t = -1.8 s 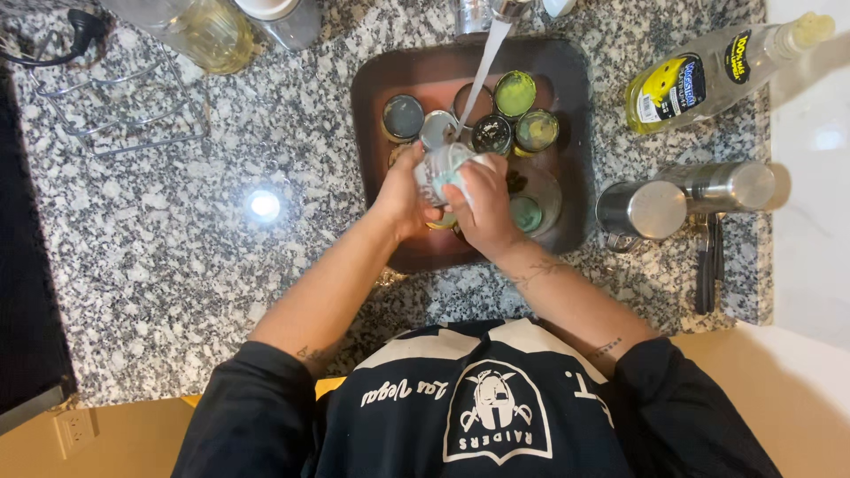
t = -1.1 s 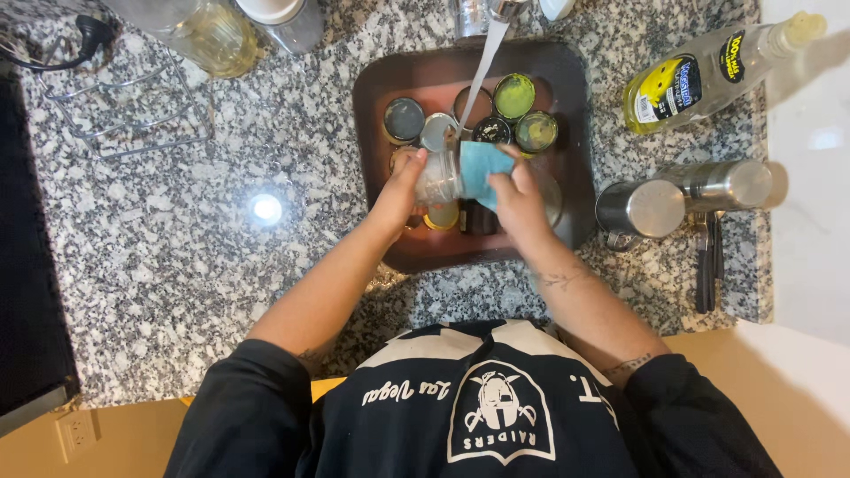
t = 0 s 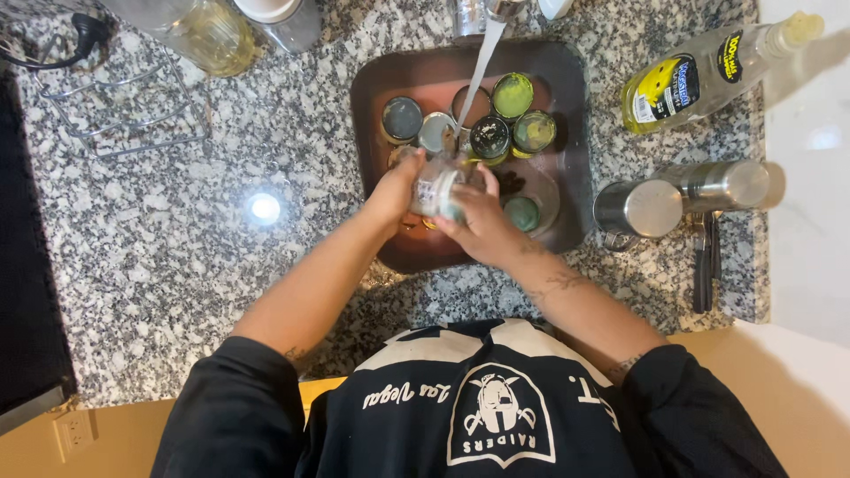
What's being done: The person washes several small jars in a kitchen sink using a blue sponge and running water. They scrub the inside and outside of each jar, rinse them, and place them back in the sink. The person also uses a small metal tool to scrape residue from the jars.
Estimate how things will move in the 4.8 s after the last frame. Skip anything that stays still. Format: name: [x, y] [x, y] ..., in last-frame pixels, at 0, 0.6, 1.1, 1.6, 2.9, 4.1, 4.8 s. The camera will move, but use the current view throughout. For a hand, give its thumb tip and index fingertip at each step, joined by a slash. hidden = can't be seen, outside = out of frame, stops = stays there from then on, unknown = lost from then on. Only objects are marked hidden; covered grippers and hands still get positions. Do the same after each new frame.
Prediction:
clear jar with black and teal label: [440, 189] [446, 176] [453, 188] [456, 194] [469, 183] [459, 119] [474, 121]
blue sponge: [456, 207] [464, 204] [501, 184] hidden hidden [527, 219] [527, 219]
left hand: [425, 151]/[433, 175] [425, 132]/[448, 147] [446, 218]/[458, 196] [461, 222]/[457, 179] [477, 218]/[478, 171] [482, 135]/[446, 82] [433, 92]/[473, 90]
right hand: [433, 217]/[438, 213] [443, 208]/[458, 210] [516, 153]/[486, 161] [464, 177]/[456, 176] [497, 156]/[461, 151] [505, 119]/[489, 117] [498, 104]/[491, 81]

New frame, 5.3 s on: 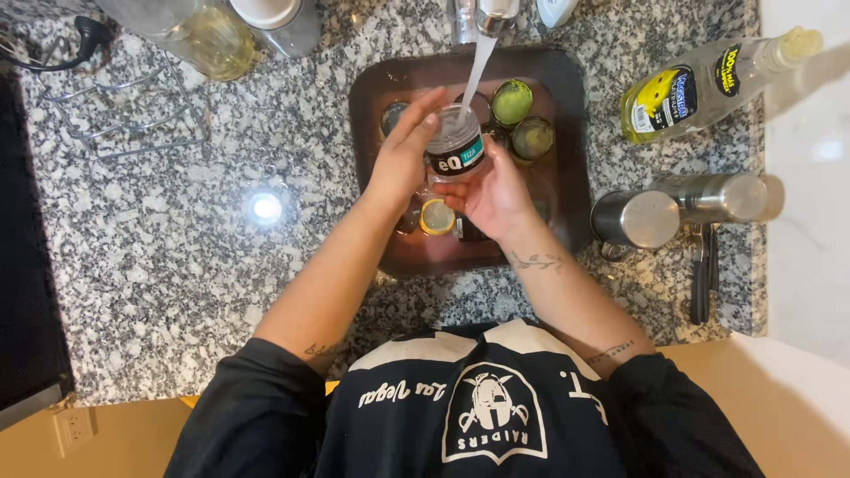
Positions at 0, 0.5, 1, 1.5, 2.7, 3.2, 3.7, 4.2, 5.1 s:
clear jar with black and teal label: [454, 142] [442, 147] [469, 156] [444, 155] [439, 164] [422, 140] [388, 154] [393, 171] [386, 215]
metal palette knife with wooden handle: hidden hidden hidden hidden hidden hidden [488, 128] [488, 129] [467, 172]
left hand: [432, 118]/[443, 94] [467, 177]/[444, 100] [460, 189]/[451, 110] [459, 178]/[439, 91] [459, 198]/[448, 128] [416, 114]/[408, 124] [363, 133]/[392, 145] [378, 158]/[386, 153] [405, 222]/[380, 166]
right hand: [483, 139]/[441, 152] [456, 165]/[460, 173] [498, 154]/[497, 144] [482, 133]/[452, 146] [476, 138]/[457, 158] [454, 165]/[468, 133] [511, 116]/[513, 108] [505, 127]/[522, 101] [469, 180]/[466, 164]

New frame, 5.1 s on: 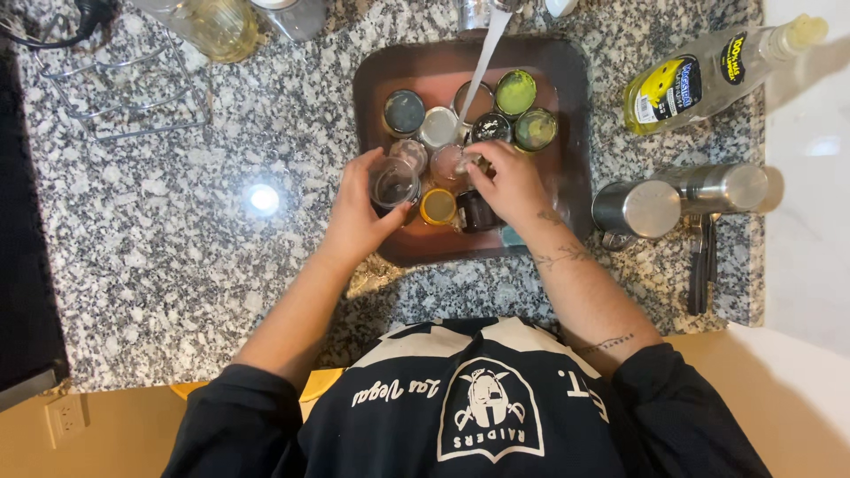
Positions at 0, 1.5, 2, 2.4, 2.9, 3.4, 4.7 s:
clear jar with black and teal label: [393, 185] [347, 205] stops
metal palette knife with wooden handle: [467, 159] [486, 181] [429, 202] [437, 175] [450, 203] [472, 184] [469, 181]
dark steel wool scourer: hidden [534, 166] [479, 177] [510, 156] [464, 198] [487, 182] [504, 177]
left hand: [405, 208]/[380, 151] [480, 177]/[500, 193] [435, 218]/[442, 212] [440, 185]/[447, 186] [454, 204]/[450, 200] [473, 206]/[478, 208] [469, 205]/[461, 201]
right hand: [468, 167]/[467, 151] [491, 225]/[482, 210] [489, 192]/[488, 170] [504, 162]/[519, 136] [465, 172]/[456, 174] [470, 166]/[466, 171] [521, 154]/[492, 164]

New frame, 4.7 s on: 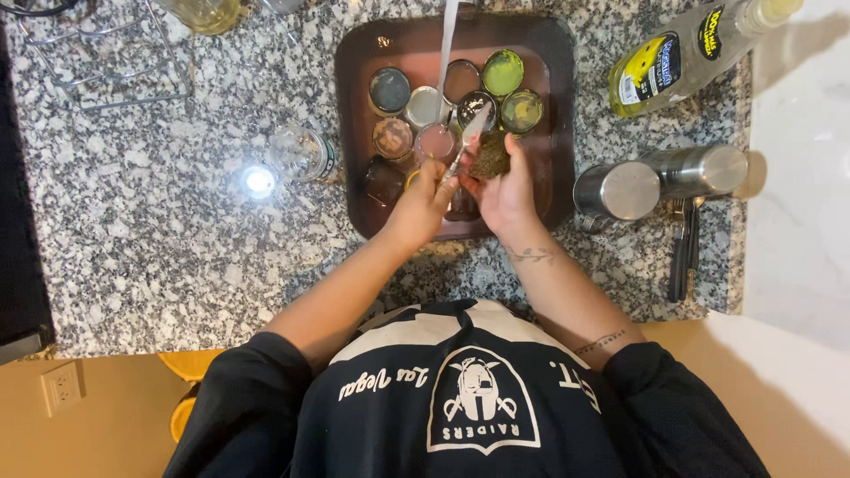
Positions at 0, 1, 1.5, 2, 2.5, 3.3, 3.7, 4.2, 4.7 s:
metal palette knife with wooden handle: [457, 159] [449, 161] [431, 168] [411, 133] [433, 121] [463, 145] [463, 157] [454, 142] [431, 120]
dark steel wool scourer: [490, 154] [451, 171] [490, 142] [490, 186] [501, 143] [484, 117] [484, 115] [486, 123] [498, 109]
left hand: [455, 183]/[448, 180] [449, 199]/[430, 182] [438, 206]/[424, 183] [411, 142]/[408, 145] [426, 132]/[426, 132] [460, 160]/[459, 161] [460, 174]/[457, 175] [447, 159]/[445, 162] [420, 131]/[419, 133]
right hand: [508, 132]/[480, 143] [443, 150]/[438, 156] [451, 147]/[495, 142] [492, 197]/[504, 181] [483, 145]/[507, 135] [465, 108]/[468, 115] [482, 99]/[485, 111] [489, 95]/[492, 107] [479, 115]/[522, 106]

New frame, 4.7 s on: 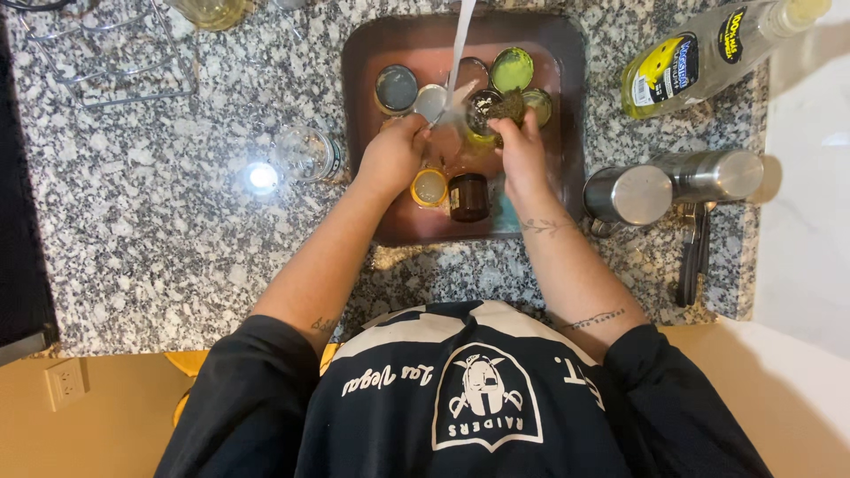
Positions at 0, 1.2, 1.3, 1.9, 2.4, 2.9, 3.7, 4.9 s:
clear jar with black and teal label: [308, 154] [308, 154] [308, 154] [308, 154] [308, 154] [323, 160] [437, 179] [439, 180]
metal palette knife with wooden handle: [437, 119] [455, 144] [445, 131] [445, 115] [452, 154] [485, 144] [488, 170] [471, 172]
dark steel wool scourer: [506, 109] hidden hidden hidden hidden hidden hidden [508, 157]
left hand: [426, 131]/[425, 133] [446, 156]/[458, 168] [435, 146]/[448, 156] [442, 128]/[444, 136] [435, 171]/[435, 171] [350, 183]/[308, 131] [444, 205]/[420, 151] [459, 196]/[424, 157]
right hand: [486, 114]/[530, 105] [456, 93]/[452, 127] [444, 113]/[439, 131] [425, 116]/[434, 125] [455, 99]/[438, 117] [455, 136]/[468, 138] [481, 162]/[493, 179] [466, 179]/[486, 189]

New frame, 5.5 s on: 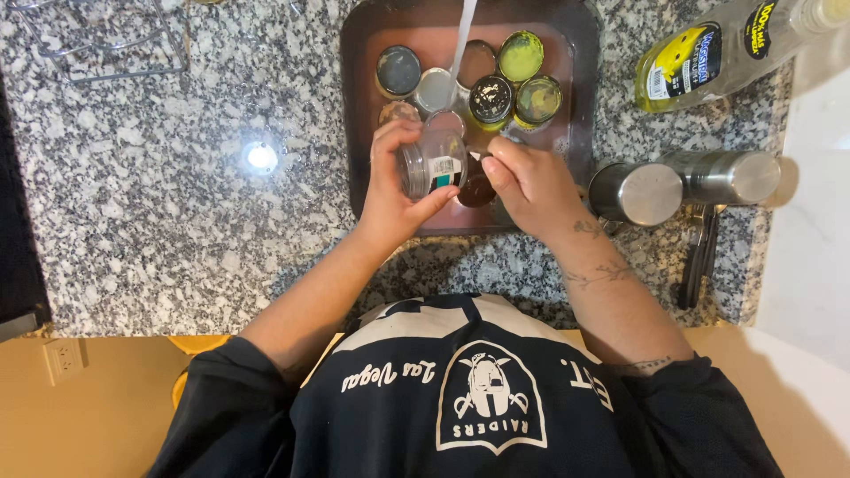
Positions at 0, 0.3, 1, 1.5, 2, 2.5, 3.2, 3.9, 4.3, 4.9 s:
metal palette knife with wooden handle: [483, 159] [473, 167] [473, 162] [465, 179] [465, 171] [484, 153] [467, 168] [469, 172] [485, 153] [462, 150]
left hand: [458, 189]/[415, 137] [460, 192]/[421, 138] [468, 200]/[433, 141] [458, 198]/[427, 150] [459, 186]/[418, 140] [450, 187]/[405, 140] [454, 193]/[431, 135] [459, 195]/[440, 136] [426, 162]/[420, 127] [422, 147]/[425, 124]
right hand: [487, 160]/[497, 176] [470, 172]/[484, 183] [473, 168]/[487, 184] [465, 183]/[480, 189] [463, 173]/[475, 185] [488, 162]/[490, 170] [469, 174]/[486, 187] [467, 177]/[485, 188] [493, 163]/[495, 186] [464, 160]/[474, 173]

